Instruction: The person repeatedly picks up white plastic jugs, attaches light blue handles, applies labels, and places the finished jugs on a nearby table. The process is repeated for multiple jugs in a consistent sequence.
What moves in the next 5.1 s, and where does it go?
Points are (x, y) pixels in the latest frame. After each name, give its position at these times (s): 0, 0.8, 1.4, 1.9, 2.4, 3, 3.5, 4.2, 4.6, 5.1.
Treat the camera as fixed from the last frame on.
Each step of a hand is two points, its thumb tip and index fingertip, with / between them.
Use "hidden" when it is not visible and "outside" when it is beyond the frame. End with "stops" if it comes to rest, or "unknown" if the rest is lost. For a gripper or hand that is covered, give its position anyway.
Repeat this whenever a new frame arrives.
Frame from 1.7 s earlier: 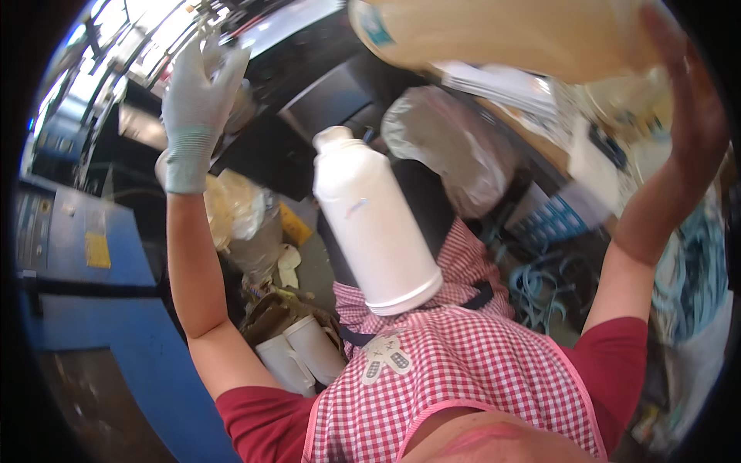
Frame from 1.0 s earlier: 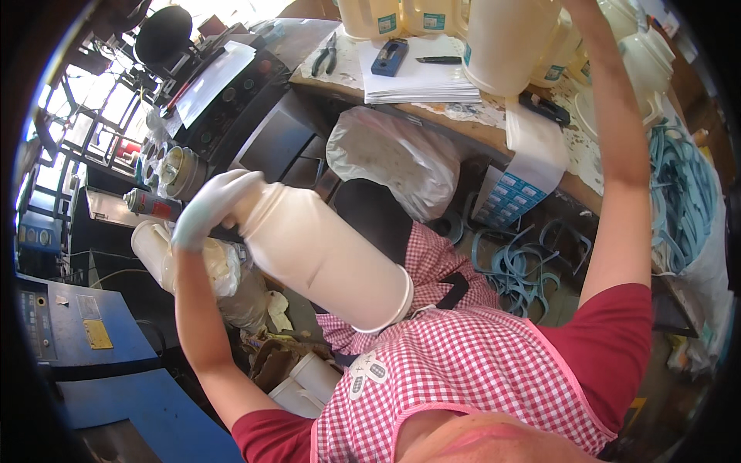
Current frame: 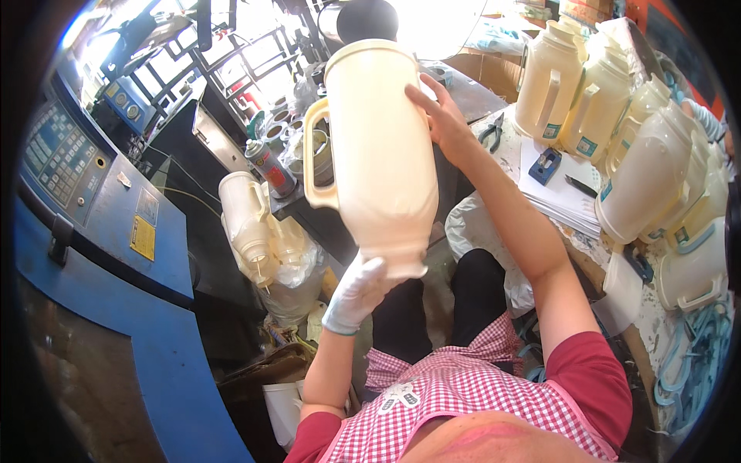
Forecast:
white plastic jug: (646, 176) (646, 176) (646, 176) (646, 176) (646, 176) (618, 159) (444, 304) (440, 332) (428, 331) (470, 337)
white plastic jug: (380, 156) (405, 25) (376, 28) (373, 33) (372, 25) stops
light blue handle: hidden hidden hidden hidden hidden (669, 349) (625, 322) (430, 226) (452, 236) (453, 249)
left hand: (373, 259)/(391, 230) (447, 43)/(430, 21) (407, 49)/(387, 23) (383, 16)/(391, 17) (505, 65)/(497, 50) (620, 63)/(607, 45) (459, 297)/(437, 307) (384, 275)/(398, 255) (387, 273)/(395, 265) (426, 286)/(435, 265)
right hand: (412, 88)/(427, 80) (448, 216)/(440, 213) (423, 186)/(426, 178) (409, 162)/(413, 150) (548, 327)/(540, 320) (653, 371)/(661, 368) (712, 341)/(714, 337) (517, 248)/(484, 251) (481, 260)/(464, 252) (502, 264)/(483, 260)

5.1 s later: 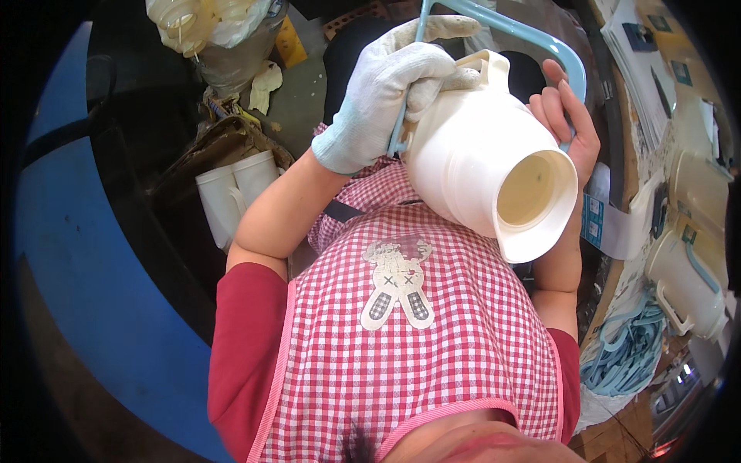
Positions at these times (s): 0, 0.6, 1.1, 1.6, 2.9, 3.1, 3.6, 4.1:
white plastic jug: (486, 164) (447, 184) (630, 146) (706, 187) (713, 206) stops
white plastic jug: hidden hidden hidden hidden (381, 70) (603, 183) (572, 181) hidden
light blue handle: (509, 23) (491, 31) (523, 195) hidden hidden hidden hidden hidden
left hand: (447, 54)/(470, 30) (414, 34)/(437, 31) unknown
right hand: (565, 89)/(540, 64) (569, 104)/(531, 87) (673, 232)/(664, 191) (705, 193)/(709, 202) unknown

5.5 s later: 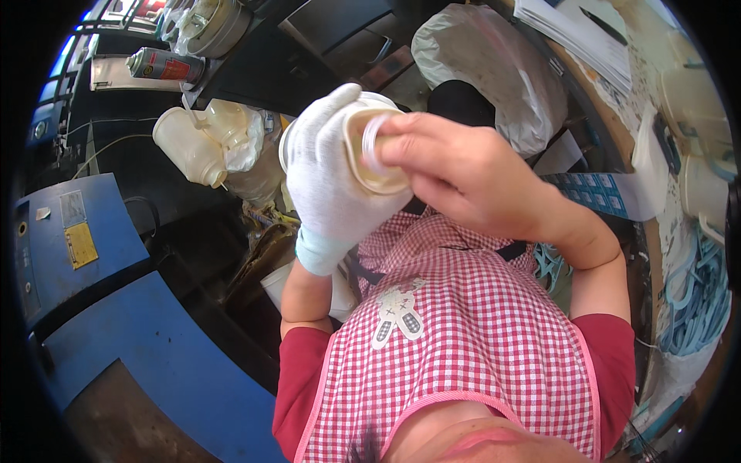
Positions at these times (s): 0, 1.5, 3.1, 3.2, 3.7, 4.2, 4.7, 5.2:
white plastic jug: (361, 145) (403, 167) (406, 177) (406, 178) (406, 175) (401, 160) (409, 169) (409, 169)
black trimming knife: (602, 25) (602, 25) (602, 25) (602, 25) (602, 25) (602, 25) (614, 56) hidden
teal barcode label: hidden (607, 203) (456, 224) (456, 224) (439, 216) hidden hidden hidden
left hand: (414, 172)/(376, 107) (372, 53)/(389, 55) (378, 61)/(394, 64) (377, 61)/(394, 64) (369, 57)/(388, 62) (331, 50)/(339, 55) (401, 47)/(377, 35) (586, 91)/(581, 50)
right hand: (419, 163)/(378, 154) (608, 207)/(611, 216) (464, 220)/(467, 203) (463, 220)/(466, 203) (463, 216)/(467, 205) (624, 57)/(629, 48) (608, 57)/(604, 49) (628, 59)/(623, 47)

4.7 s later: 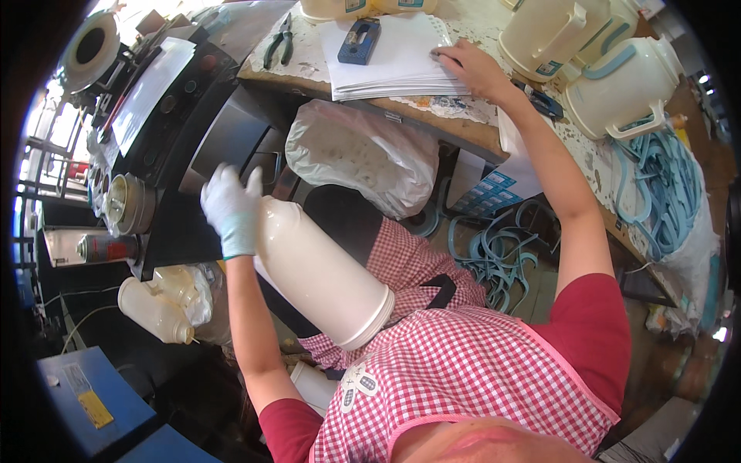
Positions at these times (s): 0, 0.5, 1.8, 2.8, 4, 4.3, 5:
white plastic jug: (318, 273) (318, 273) (320, 265) (306, 266) (316, 289) (313, 284) (304, 281)
black trimming knife: (446, 54) hidden (311, 220) (443, 45) stops
left hand: (267, 170)/(247, 167) (432, 110)/(410, 75) (294, 256)/(289, 270) (199, 203)/(215, 187) (216, 201)/(214, 220) (221, 203)/(217, 225) (116, 276)/(141, 218)
right hand: (445, 59)/(440, 53) (459, 46)/(451, 38) (294, 245)/(308, 237) (370, 173)/(357, 134) (287, 274)/(296, 222) (289, 272)/(299, 219) (287, 269)/(293, 221)

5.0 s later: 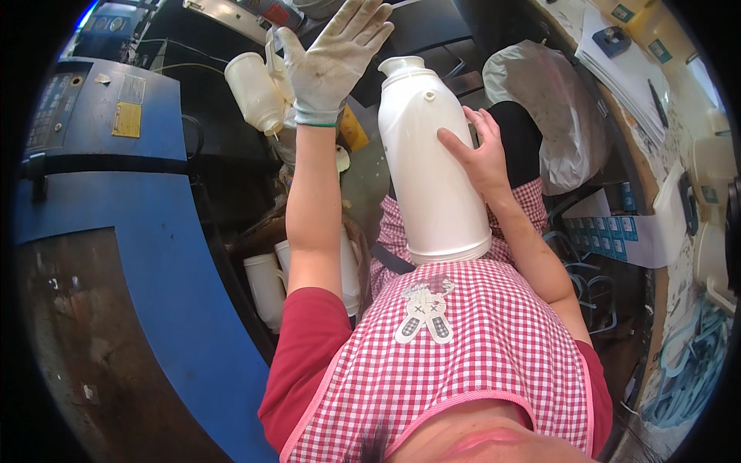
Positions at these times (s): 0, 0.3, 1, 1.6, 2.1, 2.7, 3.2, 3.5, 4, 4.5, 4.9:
white plastic jug: hidden hidden hidden hidden (551, 166) (490, 136) (464, 111) stops
white plastic jug: (431, 162) (427, 168) (390, 16) outside hidden hidden hidden hidden hidden hidden hidden
left hand: (284, 19)/outside (402, 56)/(390, 72) (338, 142)/(381, 124) (305, 55)/(371, 46) unknown
right hand: (439, 137)/(465, 110) (436, 140)/(460, 111) outside unknown

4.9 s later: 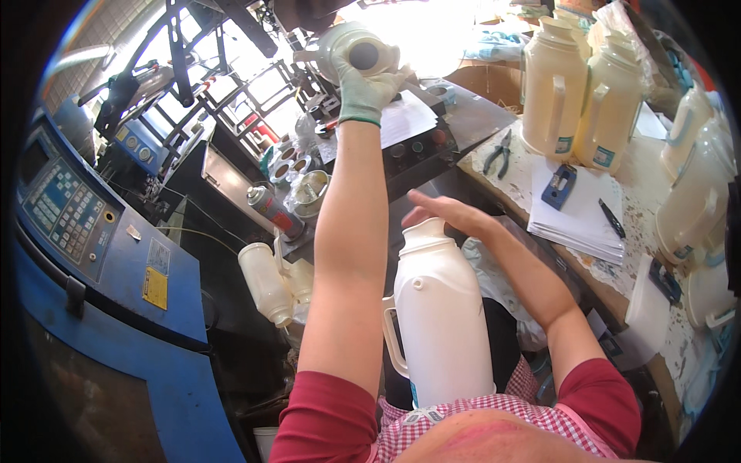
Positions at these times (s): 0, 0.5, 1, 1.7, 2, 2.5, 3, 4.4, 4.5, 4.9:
white plastic jug: (440, 318) (465, 350) (443, 321) (431, 359) (426, 361) (481, 375) (429, 383) hidden hidden hidden
white plastic jug: (353, 54) (381, 59) (381, 59) hidden hidden hidden hidden hidden hidden hidden
white plastic jug: hidden hidden hidden (383, 432) (383, 432) (383, 432) hidden (420, 321) (425, 336) (460, 352)
light blue handle: hidden hidden hidden (451, 288) (447, 285) (457, 300) (440, 260) hidden hidden hidden
strip of teal labels: hidden (605, 358) (605, 358) (605, 358) (605, 358) (605, 358) (605, 358) (605, 358) (605, 358) (626, 346)
left hand: (344, 40)/(376, 34) (495, 241)/(479, 239) (426, 312)/(428, 304) (381, 325)/(384, 296) (383, 335)/(384, 307) (428, 330)/(436, 315) (392, 327)/(405, 309) (427, 393)/(417, 381) (458, 391)/(450, 383) (421, 416)/(431, 410)
right hand: (416, 188)/(411, 214) (504, 274)/(498, 252) unknown

